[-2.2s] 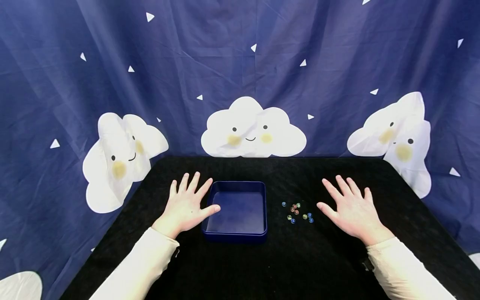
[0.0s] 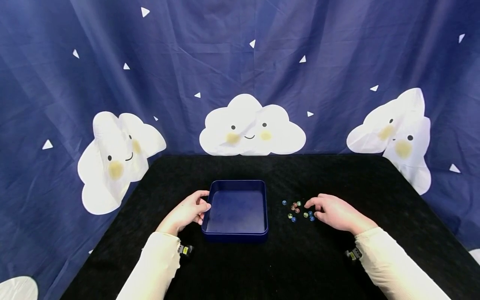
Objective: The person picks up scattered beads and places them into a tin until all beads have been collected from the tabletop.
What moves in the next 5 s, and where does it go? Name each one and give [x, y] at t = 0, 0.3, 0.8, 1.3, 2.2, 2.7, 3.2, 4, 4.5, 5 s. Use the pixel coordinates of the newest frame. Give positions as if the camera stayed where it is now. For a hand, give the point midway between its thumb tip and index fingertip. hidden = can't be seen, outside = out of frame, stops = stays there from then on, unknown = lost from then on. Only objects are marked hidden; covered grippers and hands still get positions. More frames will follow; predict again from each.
blue glass marble: [310, 213] [310, 213] [310, 210] [293, 206] [266, 210] [252, 199] stops
right hand: [311, 211] [311, 215] [310, 211] [291, 206] [263, 210] [266, 208] [291, 196] [301, 203] [301, 204] [293, 200]

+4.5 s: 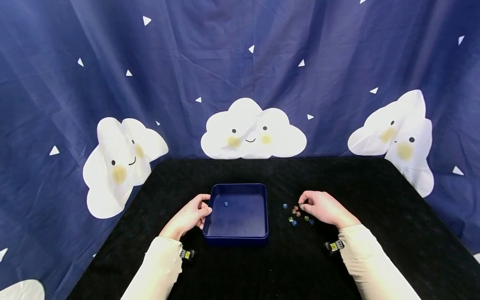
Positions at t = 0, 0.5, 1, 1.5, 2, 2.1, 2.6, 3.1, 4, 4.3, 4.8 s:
green glass marble: [301, 206] [294, 202] [274, 208] [243, 199] stops
red glass marble: [295, 208] [295, 208] [295, 208] [295, 208] [295, 208] [295, 208] [295, 208] [298, 208] [266, 201] [259, 201] [224, 200]
right hand: [301, 207] [293, 204] [273, 210] [263, 219] [277, 208] [282, 205] [296, 206] [299, 209] [265, 202] [258, 203] [252, 200]

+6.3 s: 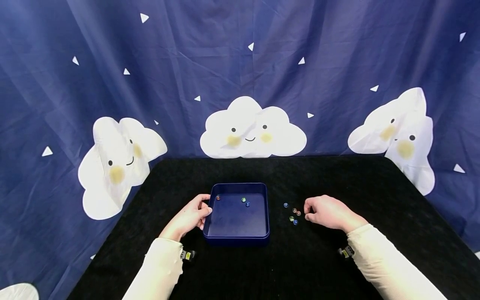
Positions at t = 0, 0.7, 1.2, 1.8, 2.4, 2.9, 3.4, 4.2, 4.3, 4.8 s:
yellow-green glass marble: [306, 215] [286, 205] [272, 204] [262, 203] [227, 201] stops
red glass marble: [299, 213] [299, 213] [299, 213] [299, 213] [299, 213] [299, 213] [299, 213] [298, 211] [296, 209] [283, 204]
right hand: [306, 217] [286, 208] [272, 206] [261, 205] [273, 203] [288, 206] [297, 211] [298, 213] [297, 212] [283, 207]

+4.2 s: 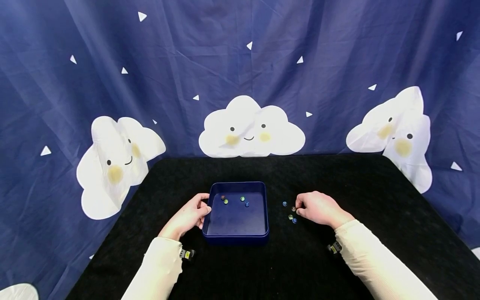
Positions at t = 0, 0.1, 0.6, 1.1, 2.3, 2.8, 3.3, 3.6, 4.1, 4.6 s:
red glass marble: [297, 210] [296, 208] [282, 203] [270, 203] [223, 198] stops
blue glass marble: hidden hidden hidden hidden hidden [312, 220] [312, 220] [312, 220] [308, 217] [294, 210]
right hand: [298, 212] [296, 210] [283, 206] [270, 205] [272, 204] [295, 207] [310, 216] [314, 223] [309, 219] [295, 212]

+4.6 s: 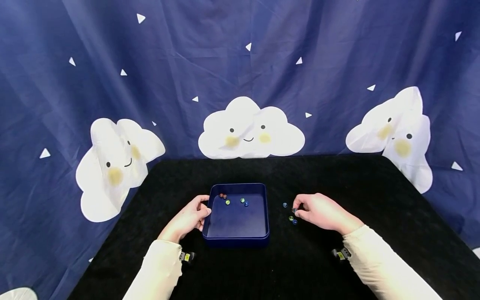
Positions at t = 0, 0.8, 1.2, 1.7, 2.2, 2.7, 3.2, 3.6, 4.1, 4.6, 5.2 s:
blue glass marble: [294, 211] [268, 202] [232, 204] stops
orange-red glass marble: [293, 210] [293, 210] [293, 210] [293, 210] [293, 210] [293, 210] [294, 209] [289, 205] [275, 205] [265, 206] [227, 200]
right hand: [296, 213] [268, 205] [261, 205] [283, 203] [295, 206] [294, 211] [295, 212] [290, 206] [275, 206] [266, 207] [271, 204]

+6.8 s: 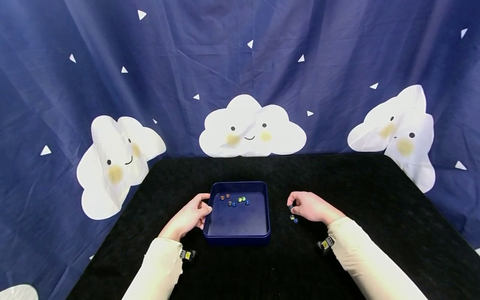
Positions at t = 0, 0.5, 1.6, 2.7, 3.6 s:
blue glass marble: [290, 208] [285, 202] [225, 200] stops
right hand: [291, 210] [285, 205] [264, 203] [287, 211] [299, 222]

